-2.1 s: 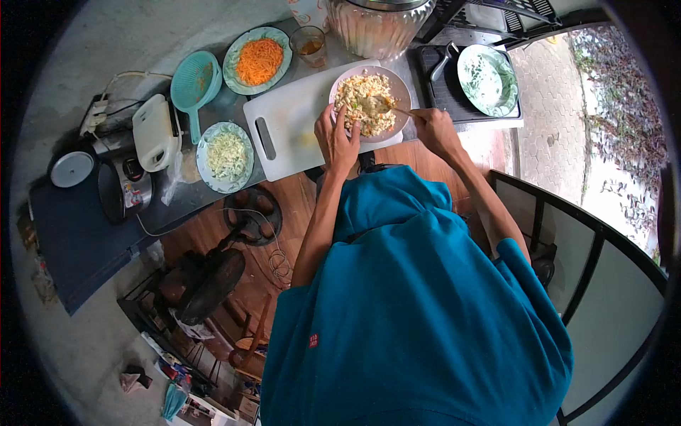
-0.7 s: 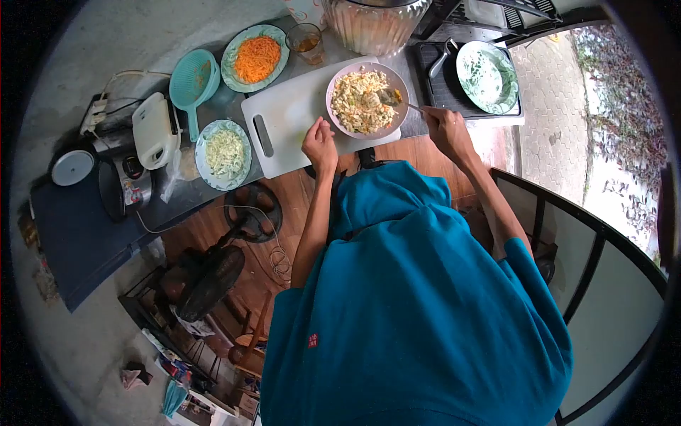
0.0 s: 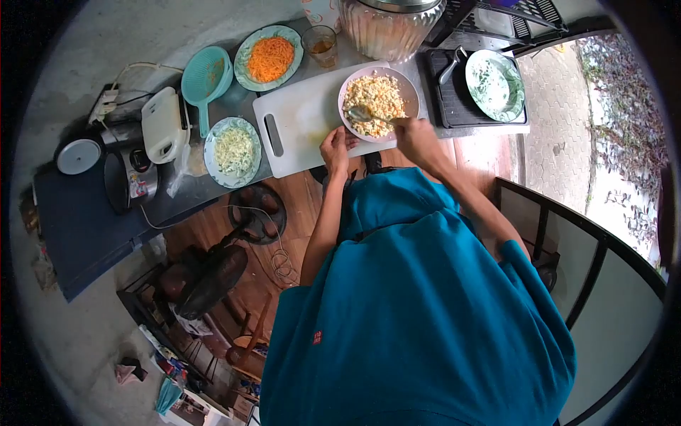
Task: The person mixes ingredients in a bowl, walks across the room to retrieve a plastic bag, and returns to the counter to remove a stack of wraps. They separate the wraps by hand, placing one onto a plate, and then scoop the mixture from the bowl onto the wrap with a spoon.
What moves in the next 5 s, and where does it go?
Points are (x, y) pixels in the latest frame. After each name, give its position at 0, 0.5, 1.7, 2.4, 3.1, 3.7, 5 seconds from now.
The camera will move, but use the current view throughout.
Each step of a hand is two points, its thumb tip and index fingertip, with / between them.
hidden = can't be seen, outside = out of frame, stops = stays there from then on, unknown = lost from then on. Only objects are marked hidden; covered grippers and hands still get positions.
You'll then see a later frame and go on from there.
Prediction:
metal spoon: (379, 118) (406, 78) (406, 94) (398, 120) (408, 130) (382, 109) (415, 102)
left hand: (341, 127)/(347, 126) (345, 126)/(346, 124) (355, 128)/(347, 124) (342, 119)/(338, 115) (345, 120)/(341, 114) (358, 128)/(359, 120) (359, 126)/(358, 117)
right hand: (399, 127)/(398, 132) (435, 94)/(430, 87) (430, 111)/(415, 100) (406, 146)/(400, 135) (427, 149)/(416, 136) (387, 137)/(379, 122) (410, 128)/(401, 111)

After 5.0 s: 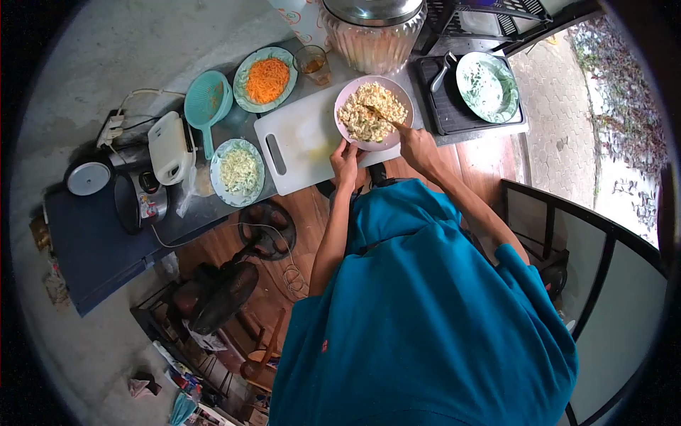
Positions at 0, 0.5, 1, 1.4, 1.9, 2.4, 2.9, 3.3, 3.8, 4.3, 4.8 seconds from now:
pink bowl of vegetable mixture: (373, 113) (373, 112) (373, 112) (373, 112) (374, 113) (374, 113) (374, 113) (396, 112) (399, 107) stops
metal spoon: (386, 118) (402, 110) (401, 112) (405, 105) (404, 121) (420, 132) stops
left hand: (356, 141)/(355, 132) (355, 142)/(353, 135) (355, 142)/(352, 134) (355, 142)/(352, 135) (355, 141)/(351, 135) (346, 140)/(339, 133) (336, 120)/(328, 115) (361, 103)/(358, 99) (348, 148)/(338, 130) (364, 176)/(362, 155) (364, 196)/(373, 190)
right hand: (404, 139)/(394, 123) (422, 127)/(413, 115) (420, 125)/(411, 114) (422, 119)/(411, 108) (417, 134)/(411, 122) (418, 142)/(427, 136) (402, 138)/(401, 133) (420, 141)/(415, 136) (424, 136)/(419, 133) (426, 144)/(418, 144) (412, 229)/(411, 224)

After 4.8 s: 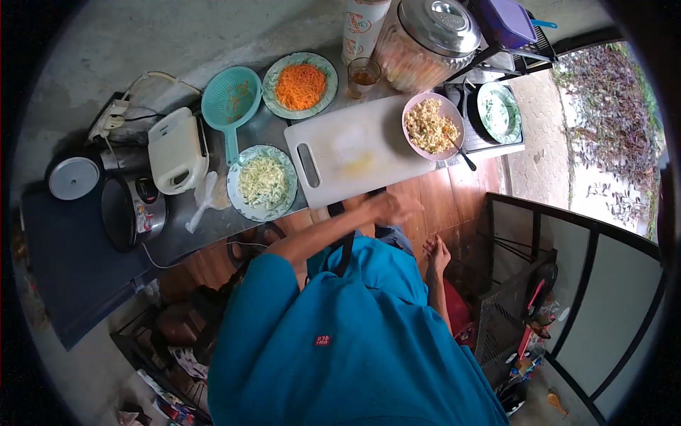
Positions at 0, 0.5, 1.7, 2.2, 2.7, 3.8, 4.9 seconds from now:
left hand: (400, 209)/(408, 203) (393, 227)/(400, 215) (433, 190)/(429, 176) (475, 233)/(485, 219) (447, 362)/(458, 359) (443, 423)/(444, 421) outside
right hand: (439, 238)/(435, 234) (425, 255)/(422, 250) (448, 261)/(447, 256) (430, 304)/(434, 299) (417, 364)/(419, 363) (375, 400)/(372, 397) outside

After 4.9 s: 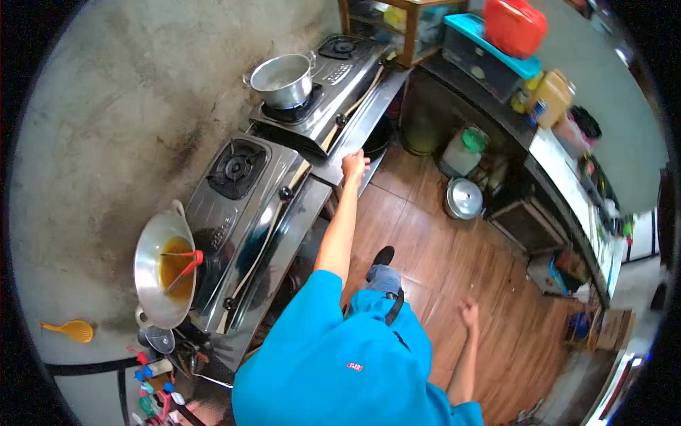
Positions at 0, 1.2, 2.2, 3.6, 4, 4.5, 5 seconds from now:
small plastic bag of white powder: hidden (599, 225) (599, 225) (607, 247) (612, 355) outside hidden
left hand: (360, 150)/(363, 154) (337, 121)/(336, 129) (340, 119)/(330, 125) (604, 248)/(603, 248) (608, 357)/(604, 360) outside outside
right hand: (460, 306)/(461, 300) (478, 324)/(478, 321) (481, 326)/(481, 324) (511, 330)/(507, 335) (577, 366)/(569, 378) outside outside

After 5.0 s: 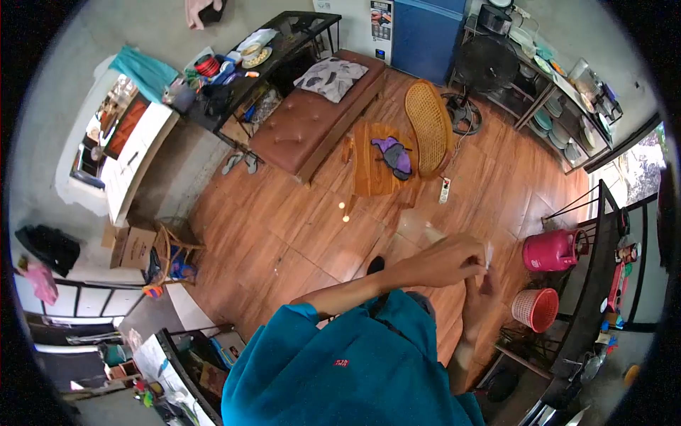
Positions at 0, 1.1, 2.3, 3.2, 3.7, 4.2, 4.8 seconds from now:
small plastic bag of white powder: (486, 261) (570, 130) (580, 90) (557, 74) (565, 75) (566, 68) (573, 69)
left hand: (482, 275)/(477, 266) (566, 131)/(565, 131) (583, 97)/(580, 96) (560, 77)/(560, 79) (567, 79)/(566, 81) (567, 71)/(566, 73) (571, 69)/(573, 75)
right hand: (467, 272)/(476, 262) (570, 133)/(569, 135) (586, 104)/(585, 104) (562, 85)/(563, 84) (584, 141)/(583, 145) (583, 119)/(580, 125) (573, 70)/(572, 73)

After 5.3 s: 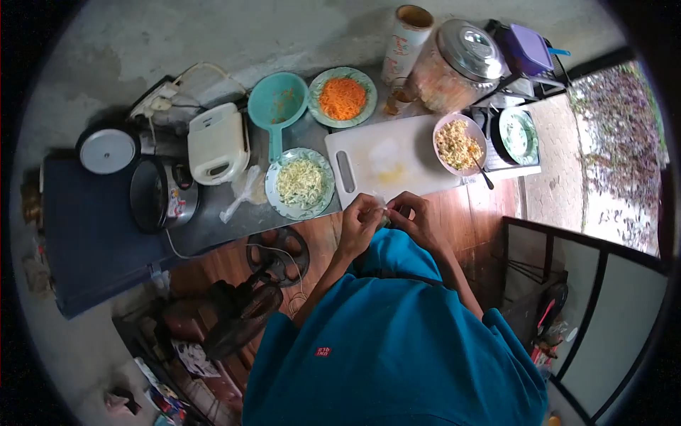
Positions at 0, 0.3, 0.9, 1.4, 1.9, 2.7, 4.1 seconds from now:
small plastic bag of white powder: (382, 217) (386, 216) (394, 218) (422, 224) (459, 209) (537, 204) (455, 383)
left hand: (380, 206)/(381, 209) (389, 205)/(389, 206) (397, 196)/(398, 196) (416, 197)/(416, 200) (456, 185)/(456, 189) (539, 198)/(536, 197) (457, 385)/(456, 383)
right hand: (388, 211)/(390, 210) (399, 209)/(400, 207) (520, 177)/(519, 179) (526, 163)/(523, 164) (535, 167)/(533, 171) (547, 201)/(543, 197) (454, 389)/(453, 387)

